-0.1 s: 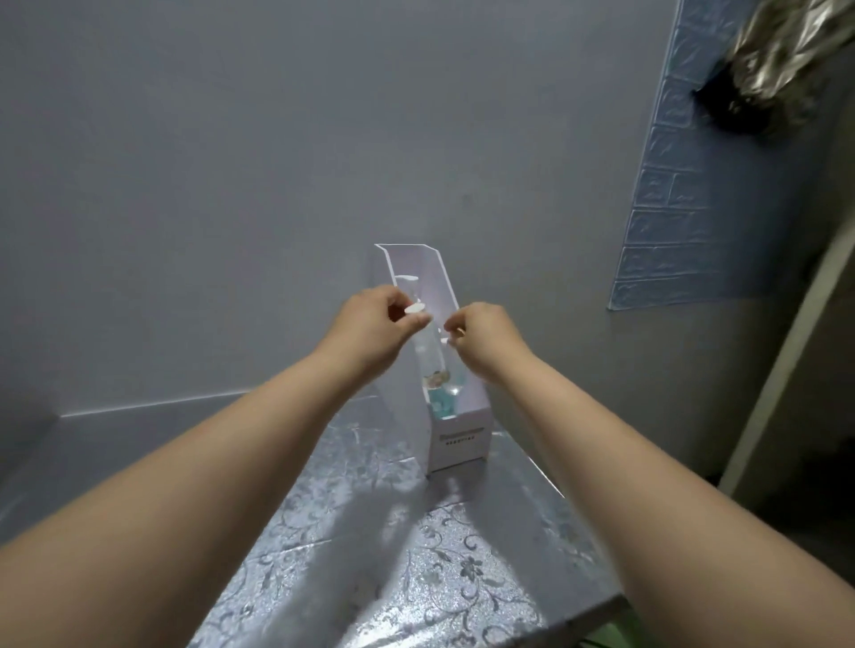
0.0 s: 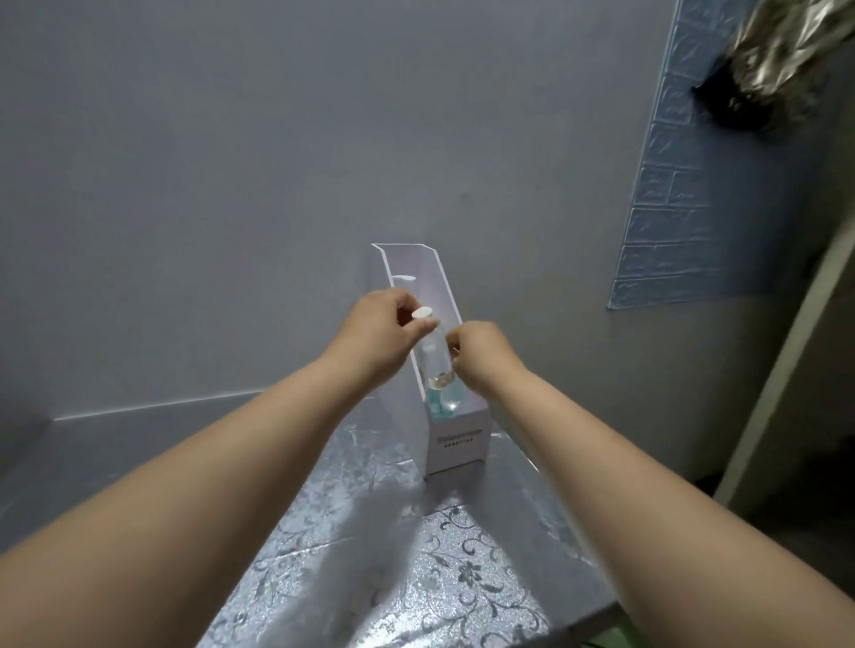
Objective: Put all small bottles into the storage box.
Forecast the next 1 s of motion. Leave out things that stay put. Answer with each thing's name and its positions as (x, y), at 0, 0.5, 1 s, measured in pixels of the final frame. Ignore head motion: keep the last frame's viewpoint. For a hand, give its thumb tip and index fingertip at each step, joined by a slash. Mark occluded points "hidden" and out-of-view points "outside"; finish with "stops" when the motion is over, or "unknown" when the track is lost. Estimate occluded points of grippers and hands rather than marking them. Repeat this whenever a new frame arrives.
small clear pump bottle with white top: (433, 354) (447, 380) hidden
left hand: (435, 318)/(421, 317) (456, 349)/(441, 350) (469, 383)/(463, 375)
right hand: (468, 355)/(456, 372) (480, 359)/(452, 344) (489, 361)/(464, 341)

